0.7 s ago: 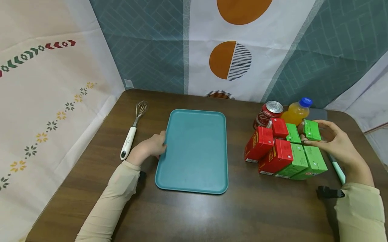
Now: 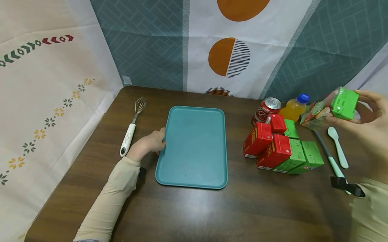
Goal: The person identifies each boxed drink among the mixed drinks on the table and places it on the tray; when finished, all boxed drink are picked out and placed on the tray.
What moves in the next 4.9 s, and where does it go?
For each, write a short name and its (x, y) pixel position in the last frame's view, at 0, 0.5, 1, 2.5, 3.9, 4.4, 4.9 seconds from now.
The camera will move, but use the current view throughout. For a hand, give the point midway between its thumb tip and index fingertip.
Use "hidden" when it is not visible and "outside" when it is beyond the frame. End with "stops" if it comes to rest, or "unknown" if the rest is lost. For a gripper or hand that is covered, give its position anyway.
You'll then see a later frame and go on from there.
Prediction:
green-topped pink juice carton: (330, 108) (295, 97) (220, 100) (177, 110) stops
right hand: (341, 106) (307, 95) (225, 93) (180, 101) (281, 138) (302, 150) (301, 154)

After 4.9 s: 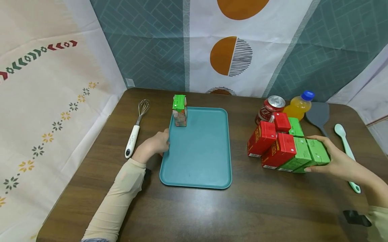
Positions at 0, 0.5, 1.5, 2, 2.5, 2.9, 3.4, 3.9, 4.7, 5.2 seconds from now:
green chrysanthemum tea carton: (315, 155) (325, 153) (312, 119) (251, 103) (217, 99) (206, 104) (201, 115) (200, 113) stops
right hand: (306, 153) (321, 150) (314, 119) (250, 100) (215, 91) (202, 99) (195, 108) (196, 105) (200, 104) (237, 120)

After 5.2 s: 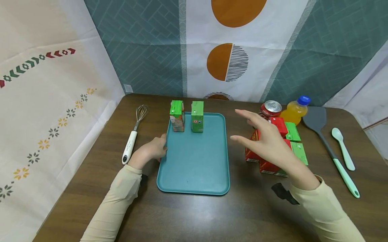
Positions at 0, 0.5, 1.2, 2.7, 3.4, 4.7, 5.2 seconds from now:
green chrysanthemum tea carton: (298, 153) (298, 153) (298, 153) (310, 163) (311, 131) (220, 122) (216, 120)
right hand: (233, 125) (289, 136) (295, 157) (316, 159) (324, 129) (219, 114) (214, 113)

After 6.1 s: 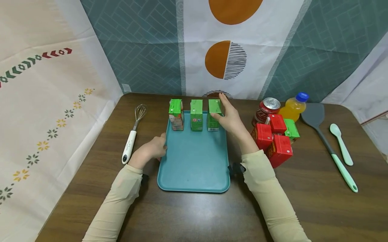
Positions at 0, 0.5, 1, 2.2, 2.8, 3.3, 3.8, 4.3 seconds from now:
green-topped mixed fruit juice carton: (291, 131) (291, 131) hidden (291, 130) (292, 131) (297, 130) (324, 128) (344, 120)
right hand: (213, 103) (222, 107) (262, 115) (283, 130) (283, 132) (292, 130) (324, 123) (350, 115)

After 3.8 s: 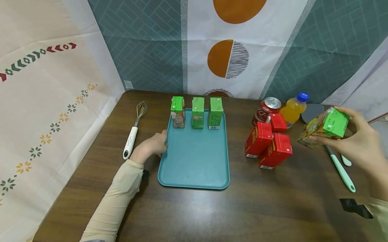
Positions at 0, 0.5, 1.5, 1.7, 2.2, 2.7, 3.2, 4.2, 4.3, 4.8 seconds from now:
green-topped mixed fruit juice carton: (324, 128) (344, 120) (244, 125) (226, 126) (196, 131) (181, 133) (176, 135) stops
right hand: (324, 123) (350, 115) (246, 120) (226, 119) (193, 122) (175, 127) (170, 130) (218, 130) (227, 131) (266, 140)

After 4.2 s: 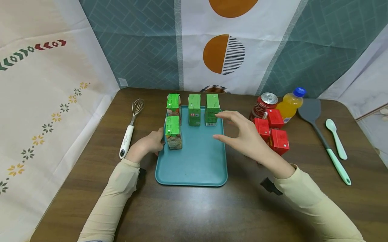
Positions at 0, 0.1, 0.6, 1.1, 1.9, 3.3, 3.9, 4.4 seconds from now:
red drink carton: (279, 142) (279, 142) (279, 142) (275, 147) (277, 153) (202, 129) (197, 129) (197, 129)
right hand: (215, 128) (224, 129) (263, 137) (274, 143) (279, 152) (196, 122) (191, 119) (212, 131)

